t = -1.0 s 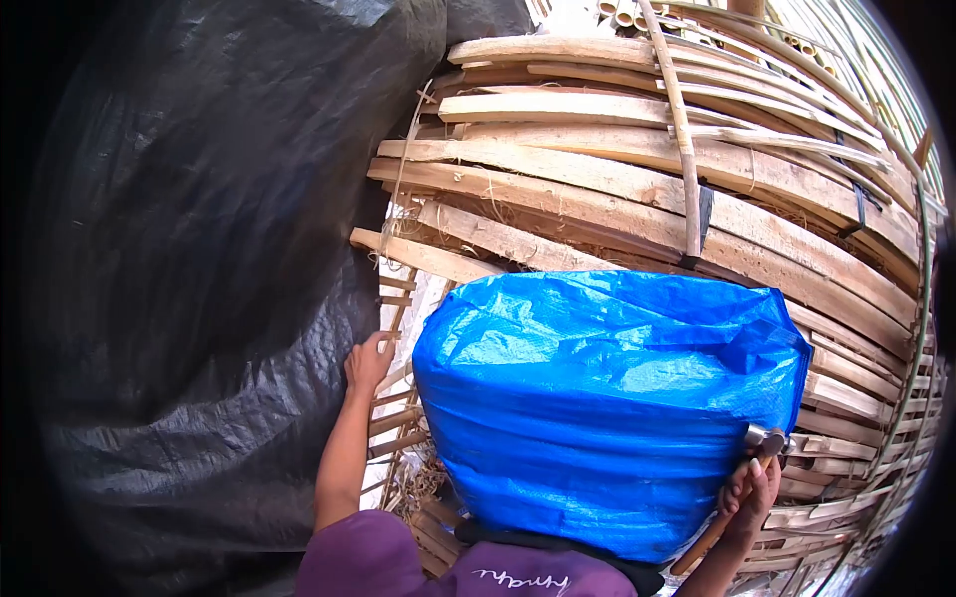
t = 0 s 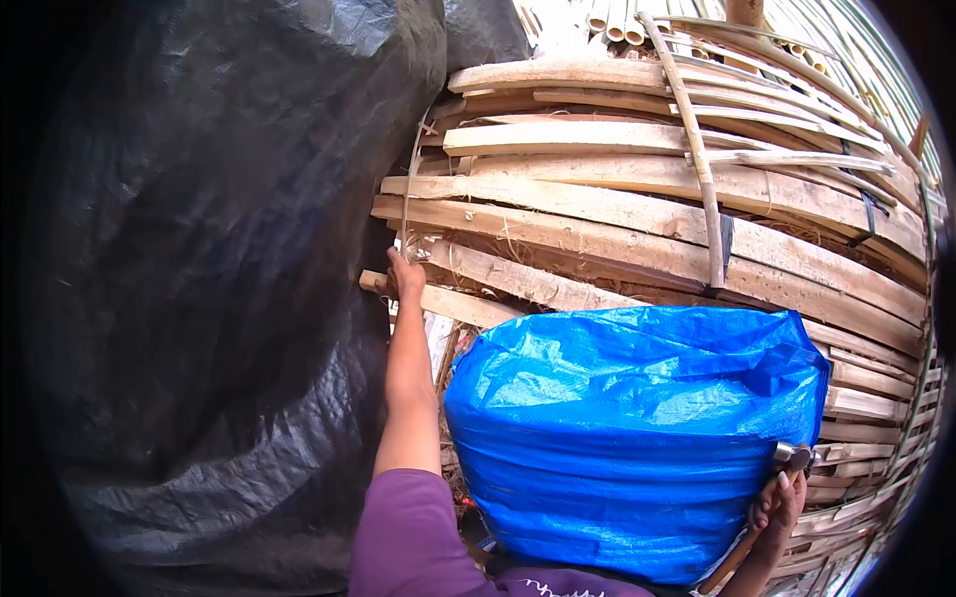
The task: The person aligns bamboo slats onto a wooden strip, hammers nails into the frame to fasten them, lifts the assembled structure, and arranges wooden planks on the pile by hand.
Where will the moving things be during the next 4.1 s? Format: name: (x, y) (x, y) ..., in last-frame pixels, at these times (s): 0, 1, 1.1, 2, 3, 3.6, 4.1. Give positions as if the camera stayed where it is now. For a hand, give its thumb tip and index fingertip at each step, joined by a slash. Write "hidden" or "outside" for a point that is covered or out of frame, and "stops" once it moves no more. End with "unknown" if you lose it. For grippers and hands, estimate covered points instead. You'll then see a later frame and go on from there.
ball-peen hammer with wooden handle: (766, 512) (768, 511) (768, 511) (768, 515) (767, 515) (733, 562) (741, 552)
left hand: (412, 262)/(398, 249) (425, 542)/(390, 526) (435, 526)/(400, 503) (457, 279)/(440, 272) (456, 485)/(447, 465) (457, 307)/(450, 293) (527, 246)/(495, 231)
right hand: (788, 475)/(782, 464) (793, 478)/(785, 461) (793, 477)/(786, 460) (797, 475)/(788, 459) (790, 483)/(785, 463) (740, 536)/(753, 521) (754, 522)/(760, 514)

